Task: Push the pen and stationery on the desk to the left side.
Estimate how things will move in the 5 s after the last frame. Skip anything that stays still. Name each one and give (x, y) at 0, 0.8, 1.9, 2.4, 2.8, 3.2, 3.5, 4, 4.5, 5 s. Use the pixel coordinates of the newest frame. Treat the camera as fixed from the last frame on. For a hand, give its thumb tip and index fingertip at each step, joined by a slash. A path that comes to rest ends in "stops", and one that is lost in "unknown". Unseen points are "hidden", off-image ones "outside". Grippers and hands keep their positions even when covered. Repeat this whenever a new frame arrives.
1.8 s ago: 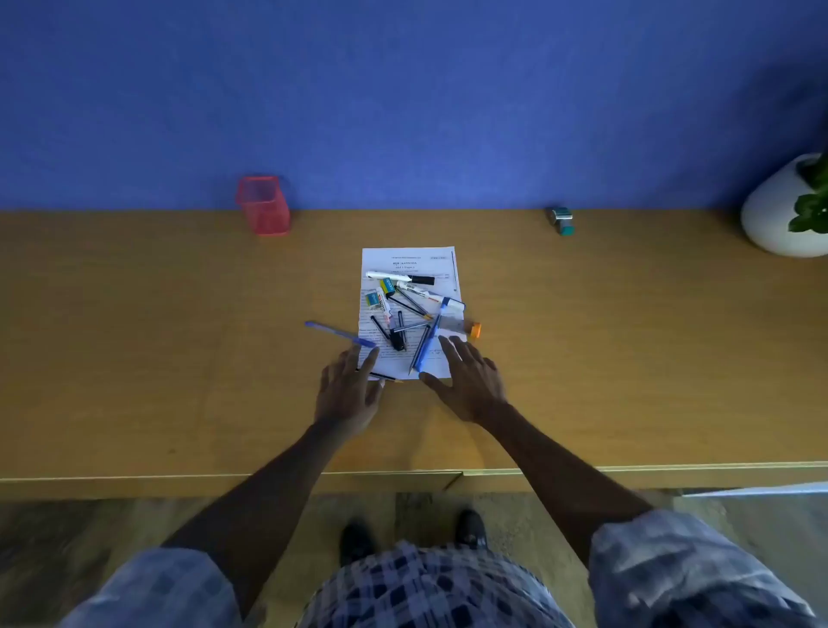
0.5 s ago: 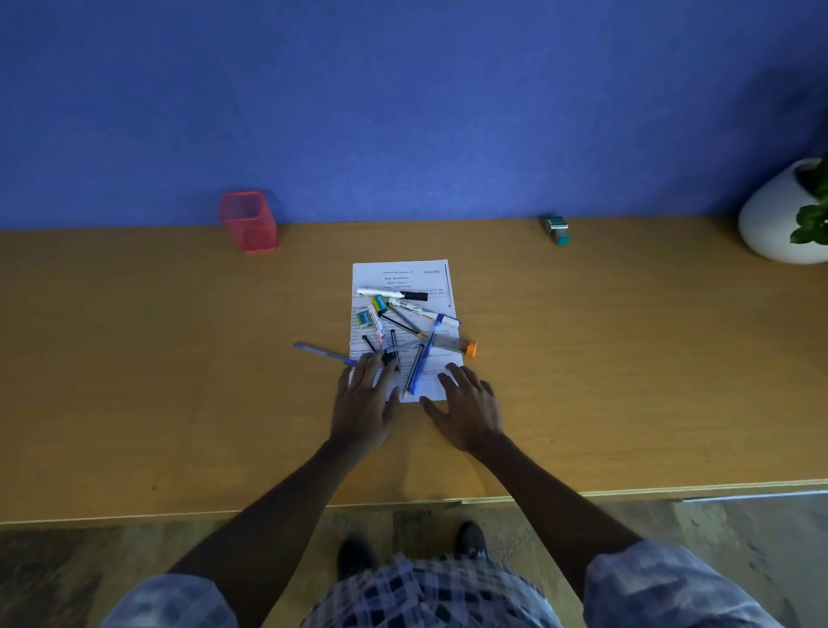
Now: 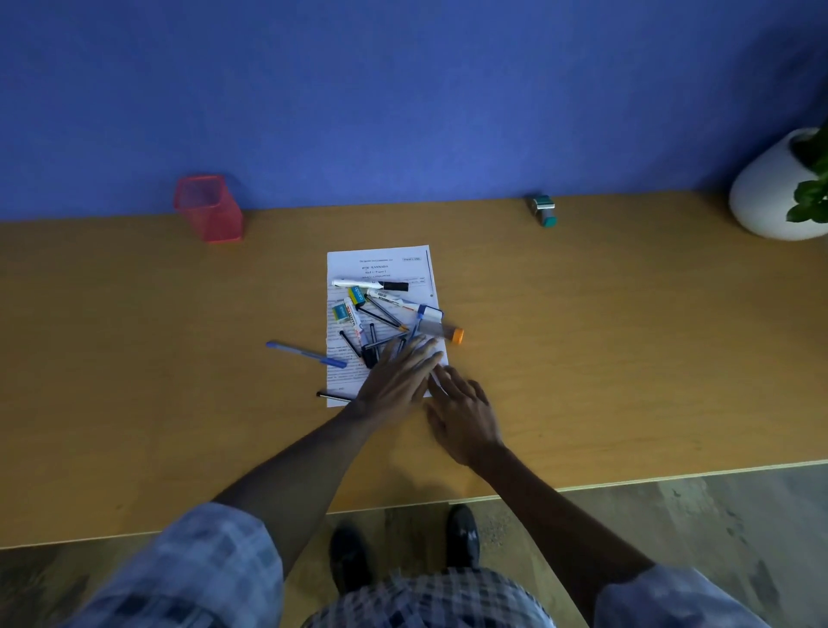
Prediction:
clear tube with orange cap: (441, 331) (441, 331) (441, 331) (441, 331) (441, 331) (441, 331) (441, 331) (441, 331) (441, 331) (443, 312)
teal and white eraser: (340, 312) (331, 309) (222, 314) (222, 316) (222, 316) (222, 316) (223, 313) (212, 312) (161, 343) (161, 343)
white marker with black cap: (360, 333) (342, 314) (237, 315) (236, 325) (236, 325) (236, 325) (243, 307) (233, 298) (175, 340) (175, 340)
blue ballpoint pen: (307, 354) (307, 354) (307, 354) (307, 354) (241, 374) (207, 383) (208, 380) (208, 376) stops
blue ballpoint pen: (413, 331) hidden (260, 303) (259, 315) (259, 315) (259, 315) (261, 304) (250, 298) (197, 335) (197, 335)
short black striped pencil: (339, 396) (339, 396) (339, 396) (351, 400) (331, 380) (289, 347) (281, 343) (267, 336) (253, 329) (253, 329)
short grey and black pencil: (384, 311) (363, 291) (297, 280) stops
short black striped pencil: (382, 319) (349, 298) (333, 283) stops
black and white striped pencil: (352, 346) (328, 316) (215, 321) (225, 342) (225, 342) (225, 342) (215, 343) (191, 345) (195, 318) (195, 318)

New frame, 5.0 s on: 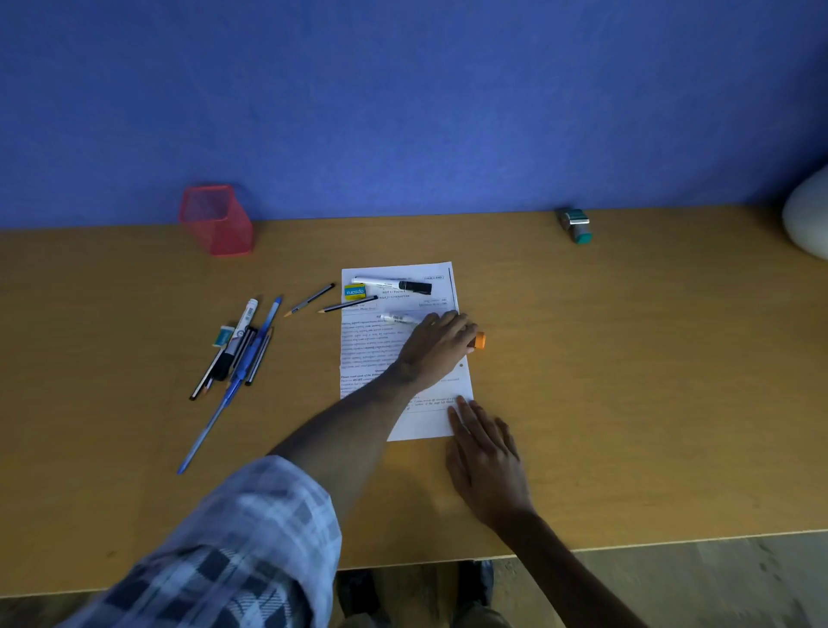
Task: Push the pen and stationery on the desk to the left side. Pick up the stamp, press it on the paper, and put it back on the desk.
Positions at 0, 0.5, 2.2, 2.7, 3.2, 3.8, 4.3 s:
white marker with black cap: (393, 284) hidden (184, 322) (205, 313) stops
white marker with blue band: (417, 322) hidden (245, 303) (236, 316) stops
clear tube with orange cap: (466, 338) (436, 297) (252, 312) (246, 320) stops
yellow and teal eraser: (354, 291) (354, 291) (207, 326) stops
left hand: (464, 354)/(466, 333) (435, 308)/(436, 280) (268, 319)/(245, 285) unknown

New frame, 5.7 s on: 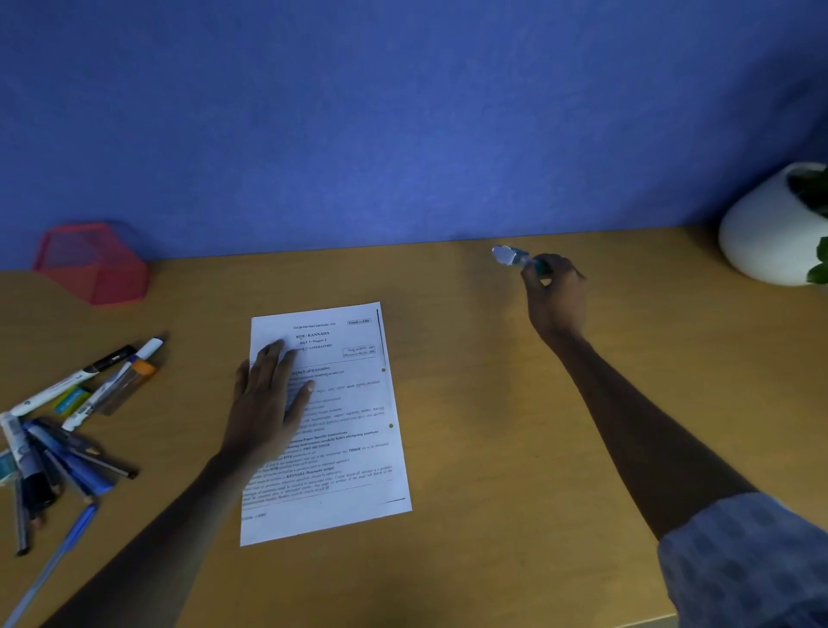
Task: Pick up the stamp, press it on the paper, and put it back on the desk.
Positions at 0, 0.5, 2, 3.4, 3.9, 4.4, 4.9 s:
teal rubber stamp: (520, 259) (518, 303) (580, 486) (379, 503) (375, 498) (368, 498) (364, 503)
left hand: (308, 383)/(295, 353) (307, 416)/(288, 375) (286, 468)/(262, 407) (280, 471)/(261, 412) stops
right hand: (532, 262)/(532, 261) (553, 296)/(532, 301) (498, 472)/(482, 444) (369, 497)/(395, 493) (367, 491)/(385, 483) (364, 492)/(378, 487) (363, 493)/(373, 489)

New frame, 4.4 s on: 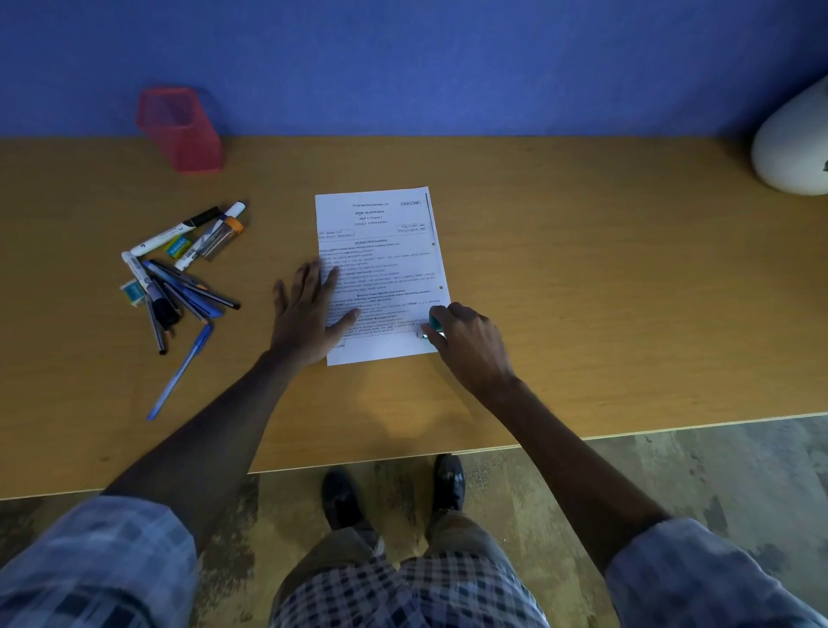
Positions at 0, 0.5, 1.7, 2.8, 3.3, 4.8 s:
teal rubber stamp: (432, 328) (430, 330) (430, 333) (559, 258) (567, 216) (538, 158)
left hand: (356, 311)/(334, 268) (356, 310)/(334, 268) (356, 311)/(334, 267) (353, 300)/(331, 263) (348, 271)/(325, 239) (353, 251)/(328, 219)
right hand: (429, 323)/(439, 322) (429, 322)/(434, 324) (429, 324)/(434, 325) (561, 266)/(541, 253) (584, 226)/(571, 216) (540, 170)/(536, 180)

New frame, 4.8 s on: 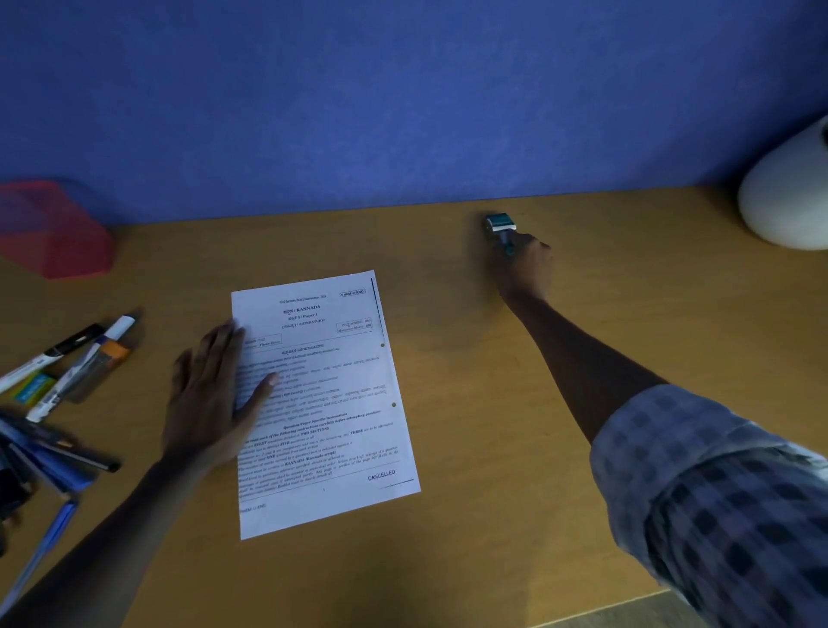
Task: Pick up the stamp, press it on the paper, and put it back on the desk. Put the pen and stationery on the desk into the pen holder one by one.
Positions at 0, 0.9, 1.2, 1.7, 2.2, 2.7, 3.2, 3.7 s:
left hand: (273, 375)/(243, 329) (270, 375)/(241, 329) (253, 382)/(238, 333) (249, 417)/(238, 364) (258, 453)/(243, 379) (265, 449)/(248, 376) (196, 457)/(182, 412) (97, 541)/(83, 499)
right hand: (506, 243)/(502, 253) (497, 240)/(523, 212) (468, 289)/(490, 260) (424, 376)/(433, 340) (403, 414)/(399, 371) (411, 411)/(409, 369) (394, 411)/(404, 363) (302, 460)/(294, 410)

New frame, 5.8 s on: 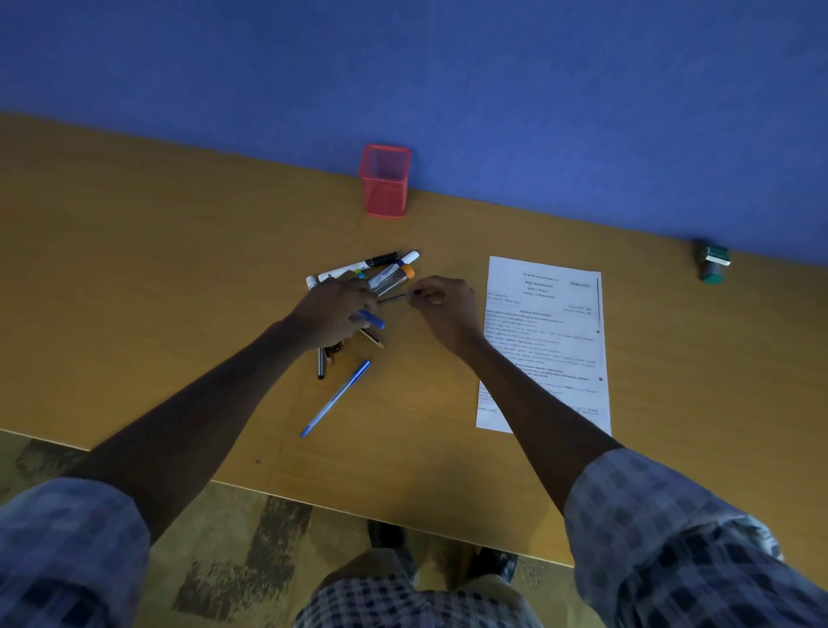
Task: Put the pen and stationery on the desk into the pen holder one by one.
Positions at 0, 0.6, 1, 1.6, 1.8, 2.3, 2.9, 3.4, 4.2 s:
white marker with black cap: (358, 265) (358, 265) (358, 265) (358, 265) (358, 265) (358, 265) (372, 255) (364, 151) (372, 167)
clear tube with orange cap: (395, 281) (395, 281) (395, 281) (395, 281) (395, 281) (395, 281) (397, 284) (403, 174) (388, 175)
blue ballpoint pen: (362, 313) (348, 206) (356, 117) (373, 156) (371, 160) (375, 154) stops
short black striped pencil: (397, 297) (418, 206) (416, 152) (405, 170) (399, 173) hidden hidden hidden hidden
left hand: (364, 315)/(374, 306) (349, 204)/(349, 198) (358, 128)/(354, 118) (373, 161)/(370, 161) (373, 168)/(367, 168) (370, 233)/(363, 231) (379, 256)/(371, 256) (371, 147)/(364, 146) (379, 156)/(370, 142)
right hand: (414, 299)/(409, 293) (443, 204)/(443, 195) (429, 149)/(433, 147) (410, 164)/(406, 161) (404, 163)/(404, 158) (405, 241)/(406, 241) (395, 274)/(402, 280) (408, 178)/(412, 167) (391, 161)/(400, 146)

